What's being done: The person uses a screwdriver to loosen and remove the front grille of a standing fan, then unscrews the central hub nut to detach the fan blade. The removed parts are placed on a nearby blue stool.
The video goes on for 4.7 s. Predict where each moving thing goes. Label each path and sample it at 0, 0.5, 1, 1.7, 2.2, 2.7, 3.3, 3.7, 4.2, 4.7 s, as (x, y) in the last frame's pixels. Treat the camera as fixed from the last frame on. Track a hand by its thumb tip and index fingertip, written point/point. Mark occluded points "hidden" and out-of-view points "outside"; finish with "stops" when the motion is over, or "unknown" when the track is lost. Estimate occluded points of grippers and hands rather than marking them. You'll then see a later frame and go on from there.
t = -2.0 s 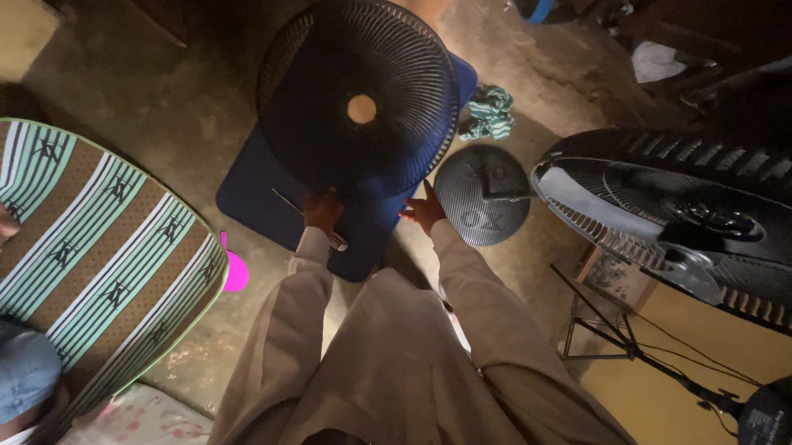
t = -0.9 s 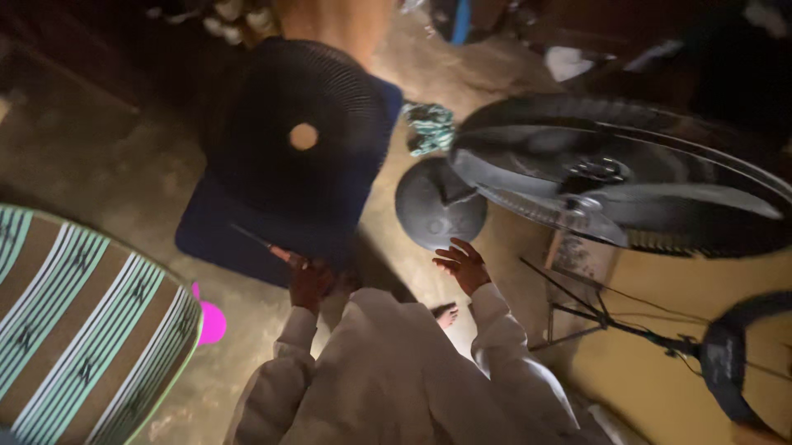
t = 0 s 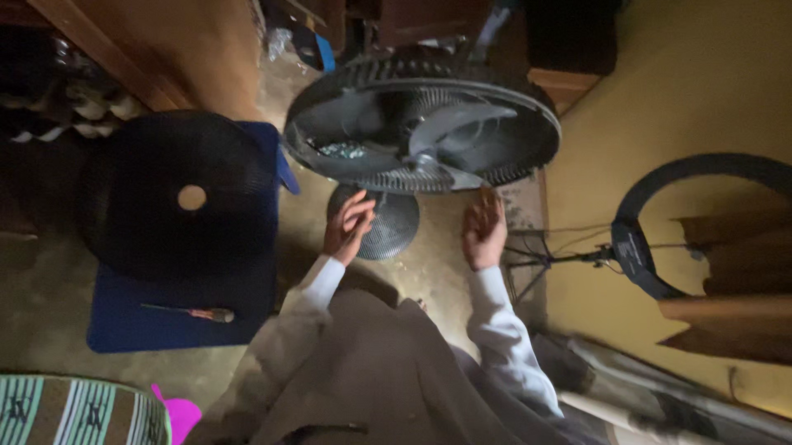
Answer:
gray three-bladed fan propeller: (424, 155) (418, 130) (418, 130) (423, 132) (425, 133) (425, 133) (426, 135) (422, 130) (421, 134) (430, 137)
small black hub nut: (422, 164) (422, 164) (422, 164) (425, 142) (425, 140) (422, 142) (422, 145) (421, 144) (418, 145) (425, 147)
left hand: (367, 212)/(360, 191) (394, 202)/(381, 180) (388, 189)/(383, 175) (412, 170)/(403, 150) (414, 166)/(405, 147) (415, 167)/(406, 148) (415, 168)/(408, 152) (413, 172)/(407, 152) (412, 170)/(405, 152) (401, 181)/(393, 162)
right hand: (471, 214)/(487, 187) (384, 218)/(388, 203) (427, 199)/(430, 186) (416, 177)/(432, 145) (414, 176)/(433, 142) (412, 182)/(431, 144) (411, 181)/(430, 146) (408, 184)/(433, 147) (409, 184)/(427, 151) (420, 191)/(456, 158)

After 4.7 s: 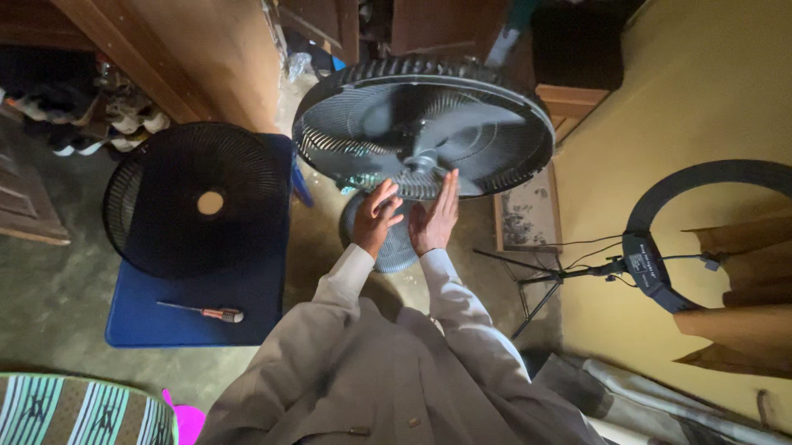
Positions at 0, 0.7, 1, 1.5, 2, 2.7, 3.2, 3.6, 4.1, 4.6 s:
gray three-bladed fan propeller: (422, 157) (415, 156) (411, 155) (412, 154) (412, 152) (416, 154) (415, 146) (410, 145) (412, 145) (401, 167)
small black hub nut: (420, 168) (420, 168) (407, 167) (408, 167) (408, 167) (410, 166) (409, 158) (407, 158) (408, 156) (398, 179)
left hand: (393, 200)/(388, 181) (393, 193)/(388, 174) (401, 188)/(395, 168) (401, 186)/(397, 168) (401, 185)/(398, 168) (402, 183)/(400, 168) (408, 186)/(403, 168) (409, 187)/(397, 159) (408, 183)/(400, 155) (371, 217)/(365, 197)
right hand: (414, 209)/(448, 177) (415, 194)/(426, 175) (411, 193)/(420, 166) (408, 196)/(418, 168) (408, 197)/(417, 169) (409, 191)/(420, 165) (400, 192)/(411, 166) (395, 196)/(416, 160) (401, 192)/(417, 156) (401, 219)/(427, 191)

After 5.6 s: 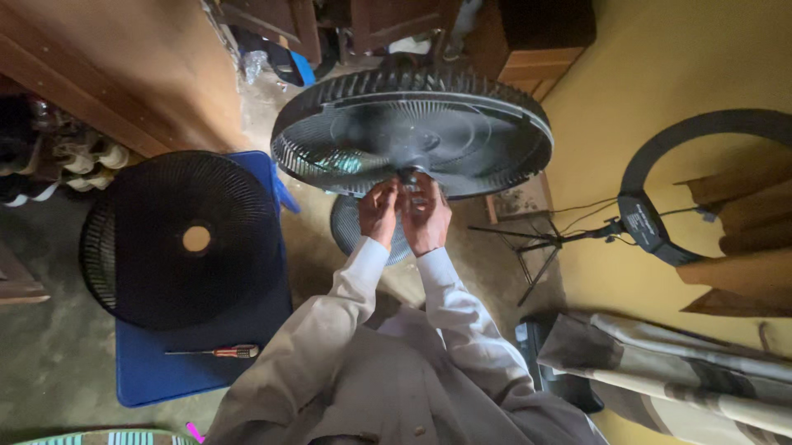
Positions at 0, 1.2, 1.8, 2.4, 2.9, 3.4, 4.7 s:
black standing fan with rear cage: (412, 132) (412, 132) (412, 132) (450, 141) (445, 136) (425, 147) (425, 147)
gray three-bladed fan propeller: (413, 163) (416, 161) (422, 159) (434, 149) (435, 150) (408, 167) (406, 165)
small black hub nut: (408, 178) (413, 175) (418, 172) (429, 161) (432, 161) (399, 176) (402, 178)
left hand: (394, 188)/(396, 181) (398, 191)/(400, 183) (409, 191)/(407, 176) (417, 189)/(415, 175) (421, 189)/(398, 159) (393, 197)/(376, 171) (393, 201)/(388, 183)
right hand: (403, 191)/(418, 174) (408, 181)/(431, 177) (415, 174)/(433, 172) (419, 170)/(439, 166) (425, 173)/(441, 164) (431, 213)/(454, 175) (409, 205)/(420, 185)

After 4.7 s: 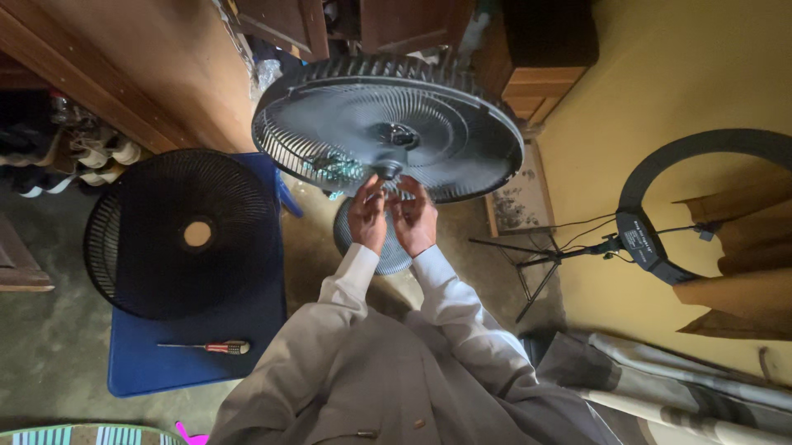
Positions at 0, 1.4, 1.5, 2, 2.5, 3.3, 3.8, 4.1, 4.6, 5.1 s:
black standing fan with rear cage: (390, 130) (390, 130) (390, 130) (390, 130) (390, 130) (390, 130) (403, 136) (407, 138) (406, 141) (375, 132)
gray three-bladed fan propeller: (391, 161) (393, 165) (394, 164) (390, 166) (393, 164) (399, 161) (399, 162) (403, 164) (408, 162) (383, 151)
small black hub nut: (387, 173) (391, 178) (391, 177) (387, 177) (390, 175) (396, 173) (397, 174) (402, 176) (410, 177) (387, 163)
left hand: (379, 196)/(375, 178) (375, 183)/(379, 177) (377, 181)/(379, 179) (376, 185)/(379, 180) (377, 185)/(379, 178) (324, 158)/(322, 158) (263, 104)/(275, 91) (274, 127)/(275, 112) (285, 161)/(280, 146) (250, 160)/(248, 139)
right hand: (393, 199)/(404, 179) (386, 190)/(393, 192) (386, 189)/(394, 192) (386, 187)/(393, 190) (385, 187)/(393, 191) (382, 183)/(391, 190) (383, 181)/(389, 190) (386, 178)/(388, 188) (393, 174)/(401, 192) (391, 177)/(384, 172)

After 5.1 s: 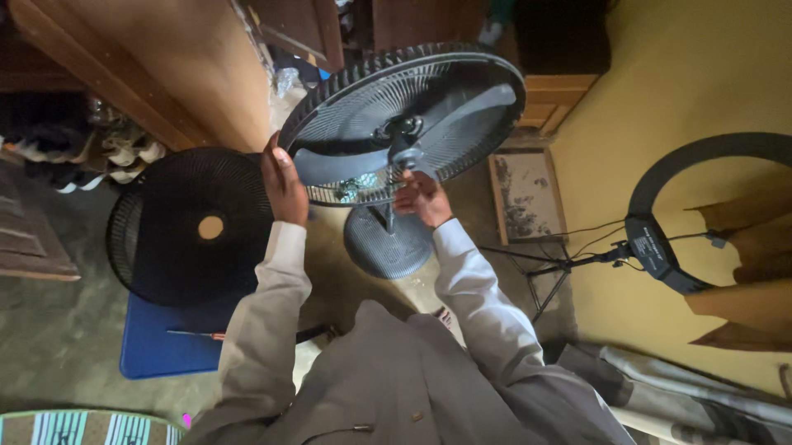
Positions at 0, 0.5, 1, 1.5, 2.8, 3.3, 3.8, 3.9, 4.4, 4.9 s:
black standing fan with rear cage: (402, 125) (400, 126) (415, 140) (417, 140) (421, 146) (420, 142) (407, 147) stops
gray three-bladed fan propeller: (405, 151) (407, 154) (416, 164) (415, 168) (422, 175) (420, 168) (409, 174) stops
small black hub nut: (407, 164) (412, 161) (417, 170) (415, 175) (420, 184) (419, 180) (414, 189) stops
left hand: (279, 152)/(278, 133) (292, 146)/(285, 132) (295, 136)/(286, 120) (396, 153)/(389, 171) (398, 162)/(405, 160) (390, 163)/(398, 168) (385, 191)/(393, 194) (392, 195)/(400, 196) (387, 208)/(394, 200) (396, 207)/(406, 194)
right hand: (411, 178)/(404, 173) (423, 156)/(394, 167) (419, 172)/(407, 181) (419, 176)/(408, 190) (410, 182)/(422, 182) (433, 177)/(410, 190) (410, 191)/(427, 187) (410, 196)/(425, 189) (429, 202)/(426, 195) (425, 207)/(425, 195)

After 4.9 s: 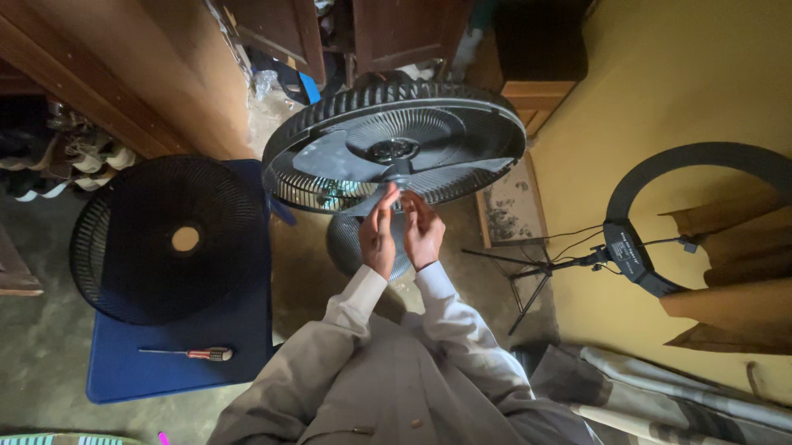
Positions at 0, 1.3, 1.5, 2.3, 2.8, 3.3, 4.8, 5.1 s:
small black hub nut: (398, 187) (397, 188) (397, 188) (390, 186) (388, 186) (391, 188) (382, 189) (382, 187)
left hand: (383, 207)/(393, 194) (382, 211)/(383, 193) (383, 211)/(382, 192) (386, 215)/(381, 195) (387, 215)/(376, 192) (390, 216)/(378, 194) (374, 214)/(367, 199) (377, 209)/(370, 193)
right hand: (412, 206)/(411, 194) (407, 199)/(407, 194) (401, 203)/(407, 196) (396, 190)/(389, 196) (393, 192)/(390, 197) (400, 188)/(390, 198) (383, 192)/(390, 195) (394, 191)/(387, 196)

